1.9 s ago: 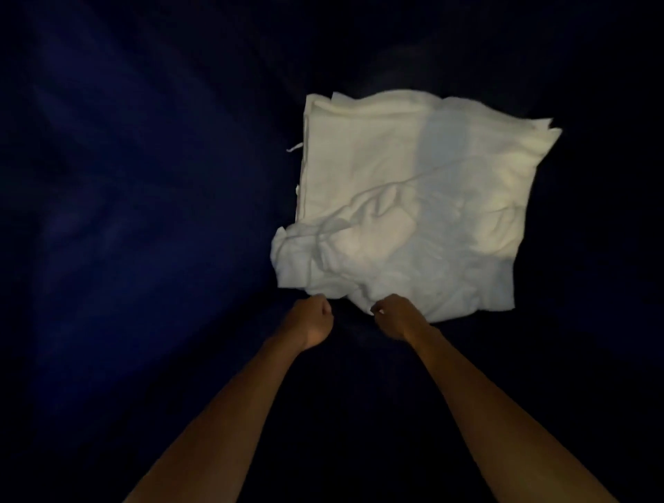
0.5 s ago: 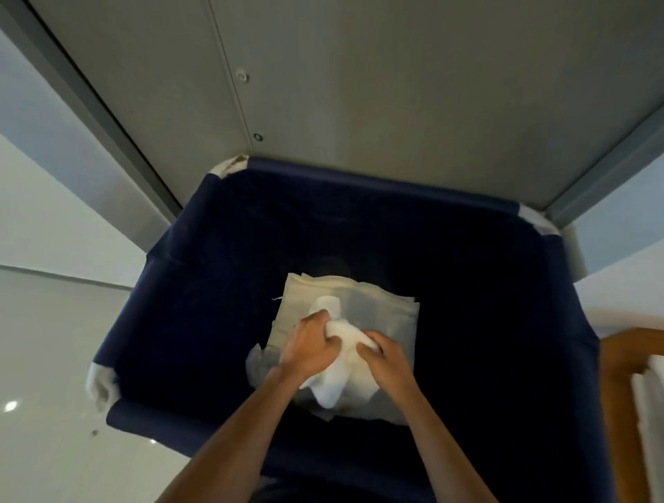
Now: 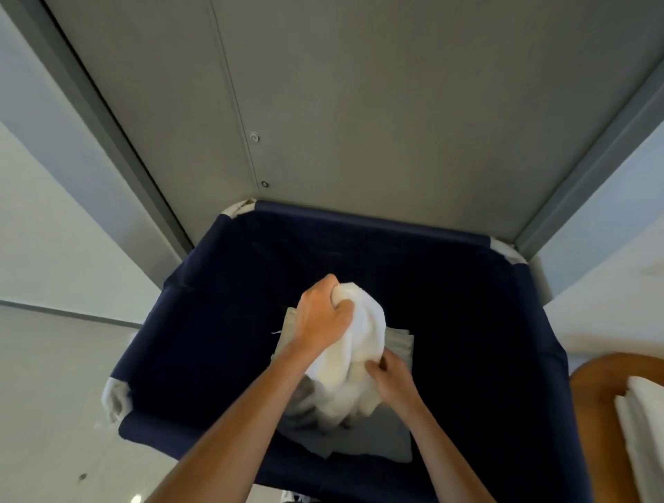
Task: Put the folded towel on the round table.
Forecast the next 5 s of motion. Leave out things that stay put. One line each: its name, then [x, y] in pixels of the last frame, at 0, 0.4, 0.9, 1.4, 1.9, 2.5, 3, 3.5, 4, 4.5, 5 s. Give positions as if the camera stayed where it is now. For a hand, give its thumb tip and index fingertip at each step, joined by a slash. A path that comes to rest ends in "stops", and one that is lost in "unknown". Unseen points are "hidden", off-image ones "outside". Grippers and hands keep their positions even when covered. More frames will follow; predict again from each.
white towel: [348, 353] [339, 352] [364, 347] [355, 351] [338, 355] [343, 352] [351, 349] [351, 331] [356, 327] [358, 346] [350, 339]
left hand: [343, 305]/[337, 302] [330, 317]/[332, 318] [345, 287]/[344, 303] [365, 260]/[364, 276] [362, 265]/[353, 277] [340, 299]/[331, 293] [379, 266]/[376, 266] [320, 271]/[326, 259] [321, 252]/[327, 237] [363, 266]/[368, 265] [353, 275]/[350, 270]
right hand: [367, 363]/[365, 365] [394, 284]/[392, 299] [411, 287]/[411, 300] [367, 323]/[380, 326] [368, 311]/[384, 305] [385, 293]/[373, 290] [390, 275]/[382, 271] [425, 273]/[414, 264] [406, 243]/[385, 241] [395, 252]/[375, 242] [416, 278]/[407, 274]

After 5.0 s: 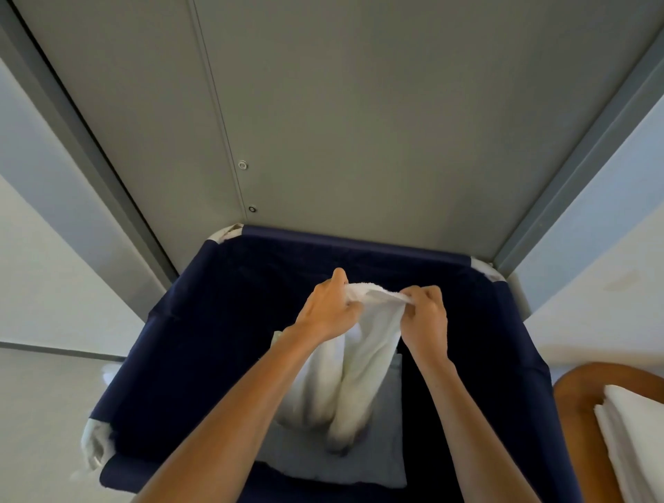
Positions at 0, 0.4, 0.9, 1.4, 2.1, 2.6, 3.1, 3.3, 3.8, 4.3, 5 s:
white towel: [348, 365] [344, 350] [346, 359] [348, 363] [345, 366] [346, 371] [362, 362] [358, 358] [329, 366] [354, 384] [324, 384]
left hand: [348, 301]/[345, 296] [330, 260]/[329, 263] [335, 272]/[338, 277] [351, 273]/[354, 286] [376, 293]/[370, 291] [359, 265]/[361, 273] [357, 288]/[362, 285] [349, 275]/[362, 276] [313, 281]/[327, 273] [344, 315]/[352, 312] [326, 321]/[341, 314]
right hand: [408, 301]/[399, 298] [387, 275]/[381, 282] [388, 280]/[381, 290] [367, 291]/[359, 296] [385, 287]/[374, 283] [390, 313]/[384, 315] [393, 291]/[379, 283] [383, 311]/[380, 318] [370, 328]/[366, 329] [369, 325]/[361, 330] [359, 337]/[348, 330]

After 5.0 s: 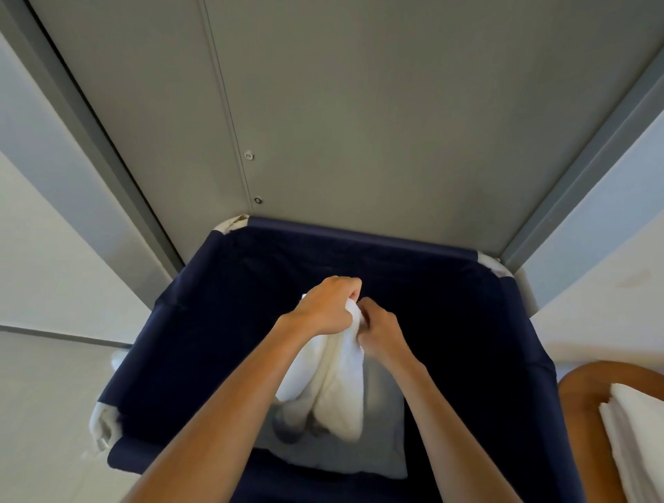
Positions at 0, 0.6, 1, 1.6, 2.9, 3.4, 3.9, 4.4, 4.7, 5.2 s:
white towel: [327, 373] [329, 392] [334, 396] [332, 405] [344, 408] [327, 388] [325, 365] [309, 380] [312, 378] [329, 379]
left hand: [330, 311]/[346, 305] [327, 337]/[331, 326] [348, 341]/[333, 341] [331, 343]/[319, 353] [335, 355]/[344, 353] [334, 338]/[331, 339] [327, 306]/[315, 305] [321, 313]/[312, 321] [311, 313]/[299, 325] [297, 333]/[300, 320]
right hand: [363, 328]/[352, 320] [385, 339]/[373, 332] [395, 334]/[389, 353] [382, 379]/[380, 371] [367, 350]/[356, 346] [384, 341]/[369, 334] [414, 317]/[410, 322] [314, 350]/[316, 339] [372, 359]/[365, 350] [367, 344]/[364, 347]

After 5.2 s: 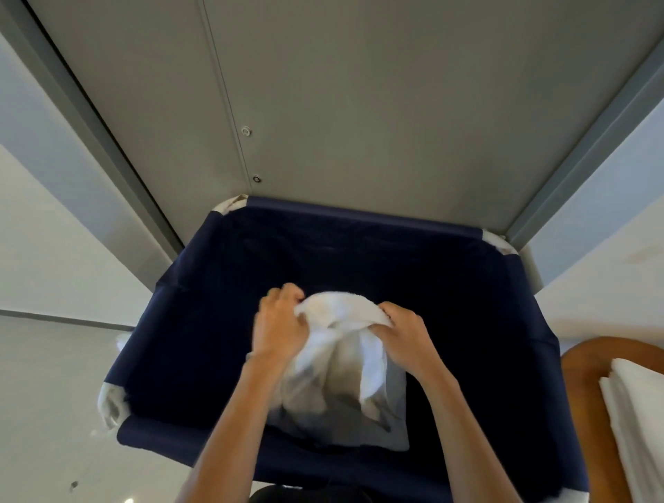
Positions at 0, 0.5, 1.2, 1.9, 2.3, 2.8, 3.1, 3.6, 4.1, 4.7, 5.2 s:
white towel: [334, 358] [352, 379] [357, 369] [349, 369] [347, 376] [350, 375] [356, 376] [364, 379] [363, 372] [371, 363] [373, 360]
left hand: [300, 312]/[304, 300] [363, 328]/[362, 320] [356, 315]/[358, 326] [351, 309]/[345, 317] [365, 322]/[369, 341] [350, 339]/[358, 321] [369, 328]/[374, 318] [377, 330]/[382, 322] [364, 330]/[370, 327] [348, 336]/[343, 339] [351, 332]/[352, 334]
right hand: [372, 323]/[369, 325] [368, 324]/[363, 329] [374, 316]/[373, 313] [371, 337]/[367, 332] [363, 341]/[358, 338] [378, 328]/[369, 323] [388, 322]/[376, 322] [391, 327]/[376, 322] [404, 313]/[389, 312] [422, 296]/[409, 286] [419, 296]/[404, 286]

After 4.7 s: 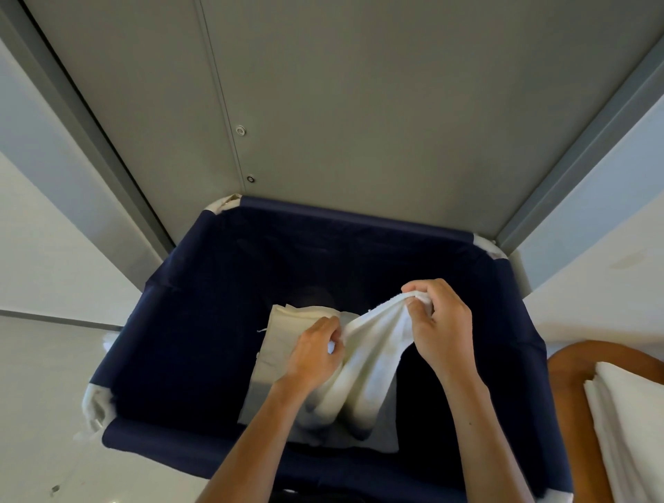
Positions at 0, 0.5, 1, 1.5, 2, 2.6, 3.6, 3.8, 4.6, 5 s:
white towel: [363, 365] [364, 362] [364, 361] [352, 365] [344, 364] [371, 347] [331, 380] [324, 384] [333, 368] [339, 356]
left hand: [340, 338]/[335, 341] [343, 334]/[344, 337] [332, 358]/[334, 355] [339, 320]/[346, 334] [342, 337]/[340, 336] [287, 372]/[291, 371] [327, 346]/[331, 359] [332, 350]/[338, 357] [310, 361]/[305, 365] [286, 379]/[266, 385]
right hand: [414, 300]/[402, 289] [411, 299]/[397, 289] [418, 295]/[406, 283] [382, 324]/[369, 322] [377, 320]/[365, 321] [416, 299]/[406, 295] [357, 346]/[350, 346] [345, 350]/[340, 342] [364, 329]/[358, 325] [382, 312]/[373, 305]

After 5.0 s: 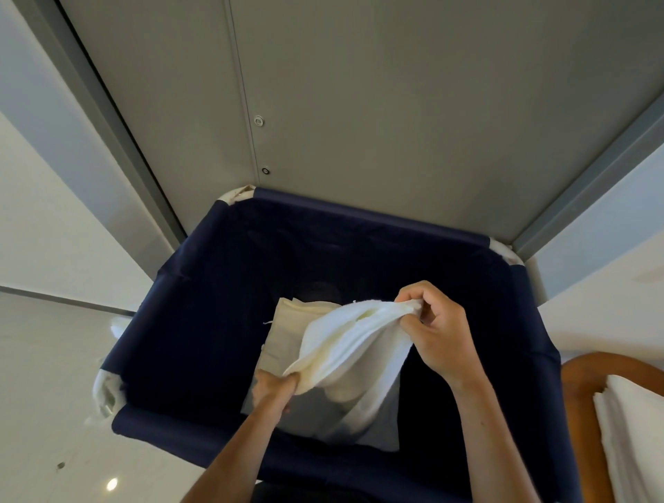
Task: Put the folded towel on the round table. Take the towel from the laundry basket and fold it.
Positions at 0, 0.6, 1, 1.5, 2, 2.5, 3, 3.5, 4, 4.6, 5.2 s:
white towel: [353, 358] [333, 330] [341, 326] [353, 330] [372, 353] [564, 366] outside outside outside outside outside
left hand: [296, 376]/[275, 381] [245, 267]/[257, 250] [246, 275]/[256, 258] [274, 271]/[275, 264] [317, 271]/[321, 264] [463, 222]/[439, 241] outside outside outside outside outside
right hand: [403, 317]/[396, 311] [455, 318]/[445, 307] [446, 301]/[449, 289] [442, 331]/[464, 297] [503, 353]/[499, 354] outside outside unknown

